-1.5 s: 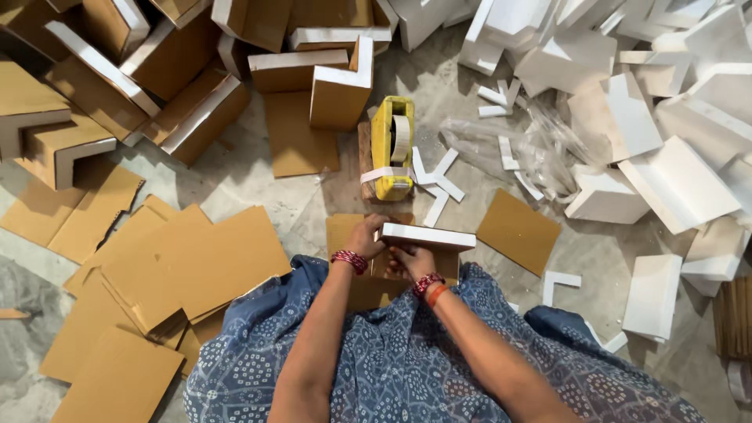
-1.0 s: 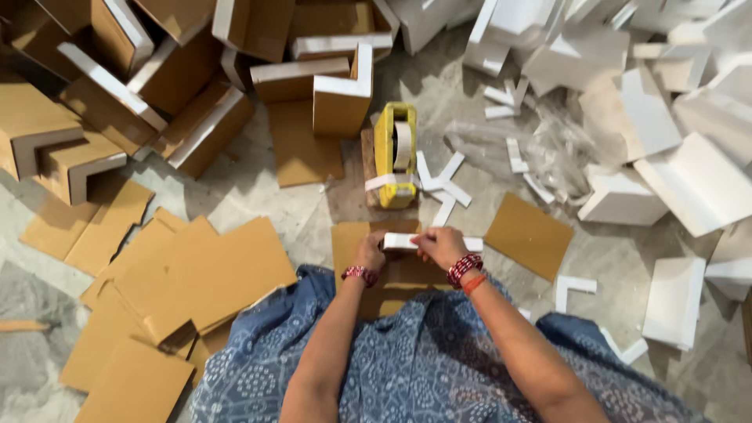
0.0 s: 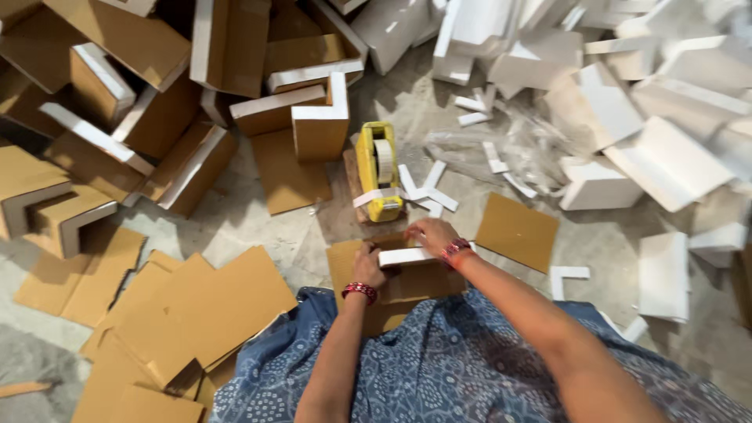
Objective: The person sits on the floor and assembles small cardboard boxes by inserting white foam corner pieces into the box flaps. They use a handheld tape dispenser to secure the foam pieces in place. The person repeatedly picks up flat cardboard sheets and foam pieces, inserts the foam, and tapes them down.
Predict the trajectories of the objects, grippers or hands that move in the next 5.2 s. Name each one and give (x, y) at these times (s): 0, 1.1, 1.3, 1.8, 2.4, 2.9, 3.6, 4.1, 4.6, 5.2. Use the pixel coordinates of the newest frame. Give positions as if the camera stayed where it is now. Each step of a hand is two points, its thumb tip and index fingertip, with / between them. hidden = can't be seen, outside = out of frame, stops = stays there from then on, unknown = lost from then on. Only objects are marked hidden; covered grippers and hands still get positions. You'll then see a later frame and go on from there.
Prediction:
white foam corner piece: (597, 186) (607, 193) (612, 209) (544, 242) (470, 237) (460, 241) (427, 261) (410, 293) (385, 289) (395, 286)
brown cardboard sheet: (350, 264) (350, 264) (350, 264) (350, 264) (370, 276) (320, 276) (363, 279) (379, 259) (383, 246) hidden
left hand: (398, 271)/(383, 254) (370, 285)/(358, 239) (366, 287)/(352, 241) (376, 269)/(364, 234) (338, 261)/(334, 261) (271, 280)/(264, 269) (343, 291)/(323, 263) (349, 277)/(342, 246) (349, 249)/(349, 242) (377, 279)/(380, 254)
right hand: (414, 241)/(413, 234) (577, 194)/(583, 175) (585, 200)/(588, 185) (600, 247)/(600, 223) (478, 254)/(475, 241) (488, 246)/(485, 209) (462, 252)/(459, 235) (445, 273)/(430, 263) (418, 262)/(405, 252) (408, 253)/(406, 250)

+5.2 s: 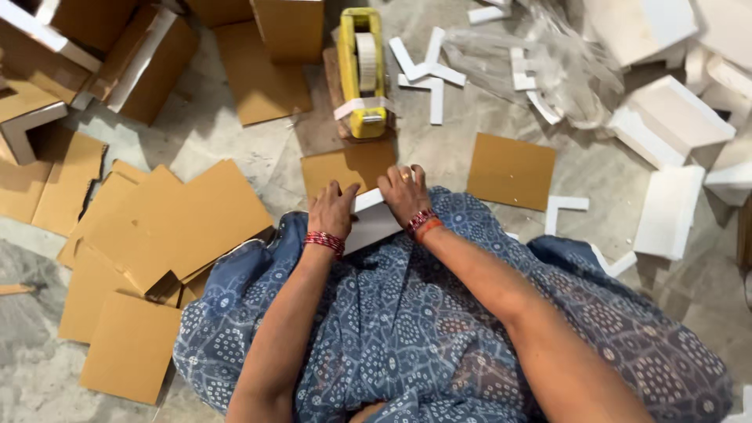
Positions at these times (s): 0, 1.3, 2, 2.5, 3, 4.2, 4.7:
white foam corner piece: (371, 220) (373, 201) (362, 196) (364, 192) (359, 195) (350, 176) (354, 186)
brown cardboard sheet: (511, 172) (411, 225) (369, 222) (366, 219) (366, 221) (356, 203) (361, 213)
left hand: (351, 212)/(354, 186) (355, 198)/(355, 181) (350, 198)/(352, 185) (355, 196)/(358, 184) (365, 198)/(365, 187) (351, 185)/(356, 169) (358, 195)/(363, 178)
right hand: (387, 186)/(385, 182) (435, 210)/(430, 201) (380, 198)/(374, 188) (382, 184)/(375, 176) (379, 205)/(402, 156) (400, 171)/(396, 173) (389, 208)/(401, 197)

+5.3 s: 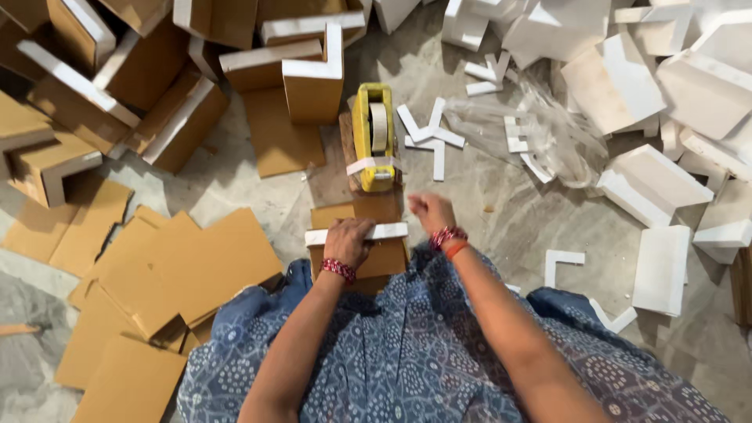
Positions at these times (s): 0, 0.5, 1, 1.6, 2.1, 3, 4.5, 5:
white foam corner piece: (362, 234) (362, 235) (370, 235) (409, 227) (416, 230) (417, 240) (386, 195) (349, 225)
brown cardboard sheet: (369, 258) (370, 259) (375, 260) (404, 256) (413, 258) (406, 267) (403, 236) hidden
left hand: (370, 243)/(373, 228) (375, 246)/(379, 233) (380, 243)/(383, 229) (376, 235)/(371, 215) (383, 236)/(379, 216) (382, 244)/(381, 233) (384, 218)/(375, 193) (360, 228)/(369, 213)
right hand: (405, 214)/(409, 207) (391, 229)/(395, 232) (401, 237)/(400, 221) (385, 161)/(391, 161) (389, 249)/(387, 250) (389, 212)/(387, 205) (415, 243)/(421, 242) (376, 160)/(380, 163)

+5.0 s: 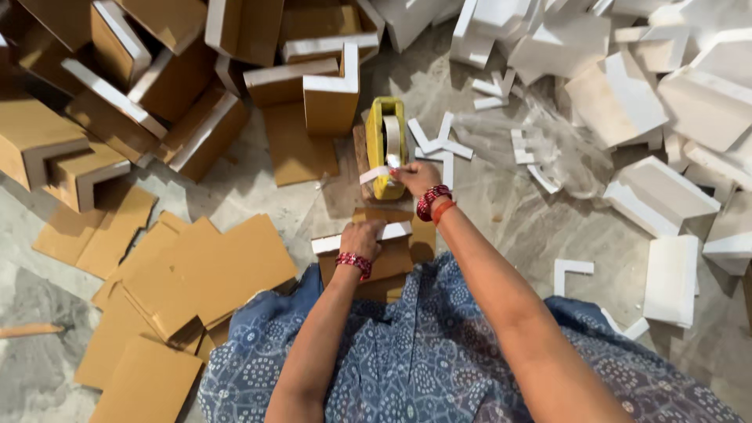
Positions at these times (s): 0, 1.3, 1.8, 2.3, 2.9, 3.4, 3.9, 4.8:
white foam corner piece: (364, 237) (370, 255) (371, 243) (398, 233) (424, 230) (422, 236) (424, 235) (425, 244)
brown cardboard sheet: (374, 260) (381, 277) (382, 266) (393, 259) (419, 254) (422, 260) (415, 259) (420, 269)
left hand: (374, 240)/(384, 226) (381, 245)/(388, 236) (381, 240)/(383, 237) (363, 241)/(362, 223) (389, 238)/(385, 220) (390, 245)/(386, 225) (382, 244)/(383, 229) (383, 265)/(390, 245)
right hand: (392, 175)/(395, 178) (390, 228)/(397, 229) (408, 229)/(409, 217) (410, 217)/(411, 191) (400, 255)/(397, 257) (394, 258)/(401, 255) (393, 212)/(397, 211) (436, 243)/(430, 235)

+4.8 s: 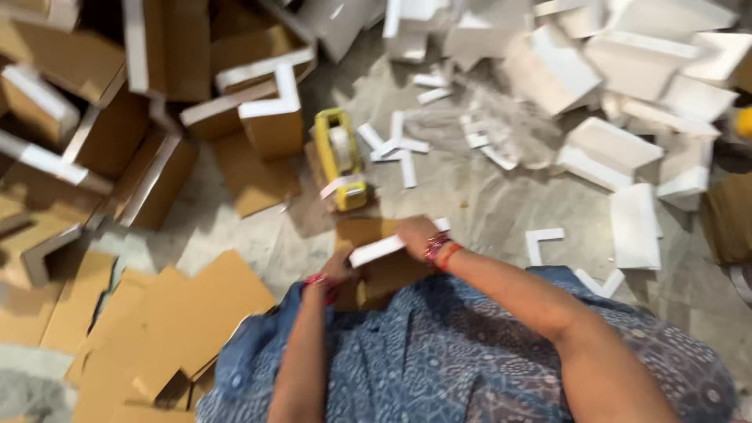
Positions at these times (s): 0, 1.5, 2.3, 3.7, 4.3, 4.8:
white foam corner piece: (636, 227) (412, 196) (337, 276) (331, 276) (336, 280) (335, 271)
brown cardboard sheet: (364, 233) (346, 263) (342, 234) (338, 237) (341, 238) (340, 231)
bunch of brown cardboard sheets: (214, 309) (214, 309) (214, 309) (192, 297) (158, 336) (178, 336)
left hand: (358, 273)/(361, 252) (321, 267)/(302, 241) (314, 236)/(311, 229) (231, 267)/(215, 250) (138, 329)/(108, 298) (177, 336)/(125, 317)
right hand: (403, 241)/(396, 235) (444, 204)/(445, 169) (364, 252)/(351, 230) (363, 250)/(357, 231) (368, 250)/(364, 231) (372, 241)/(361, 225)

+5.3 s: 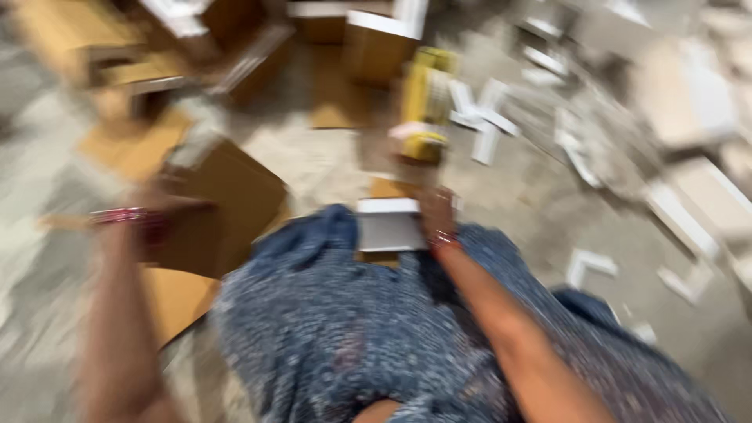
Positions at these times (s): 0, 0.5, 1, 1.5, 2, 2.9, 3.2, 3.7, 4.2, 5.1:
white foam corner piece: (391, 224) (405, 241) (404, 225) (418, 224) (411, 223) (404, 210) (408, 208) (387, 207) stops
bunch of brown cardboard sheets: (217, 211) (542, 201) (538, 192) stops
brown cardboard sheet: hidden hidden (575, 237) (572, 234) (465, 237) (404, 233) (410, 231) (394, 231) stops
left hand: (218, 198)/(193, 172) (556, 187)/(564, 136) (387, 218)/(389, 197) (392, 215)/(393, 201) (386, 217)/(386, 207) (390, 210)/(395, 195) (390, 209)/(395, 194) (394, 206)/(403, 192) (387, 207)/(399, 190) (387, 212)/(399, 195)
right hand: (421, 209)/(417, 192) (413, 211)/(416, 192) (412, 204)/(409, 192) (565, 249)/(578, 204) (497, 235)/(497, 225) (416, 224)/(408, 204) (424, 205)/(416, 190) (416, 197)/(413, 180) (430, 164)/(435, 169) (436, 188)/(431, 178)

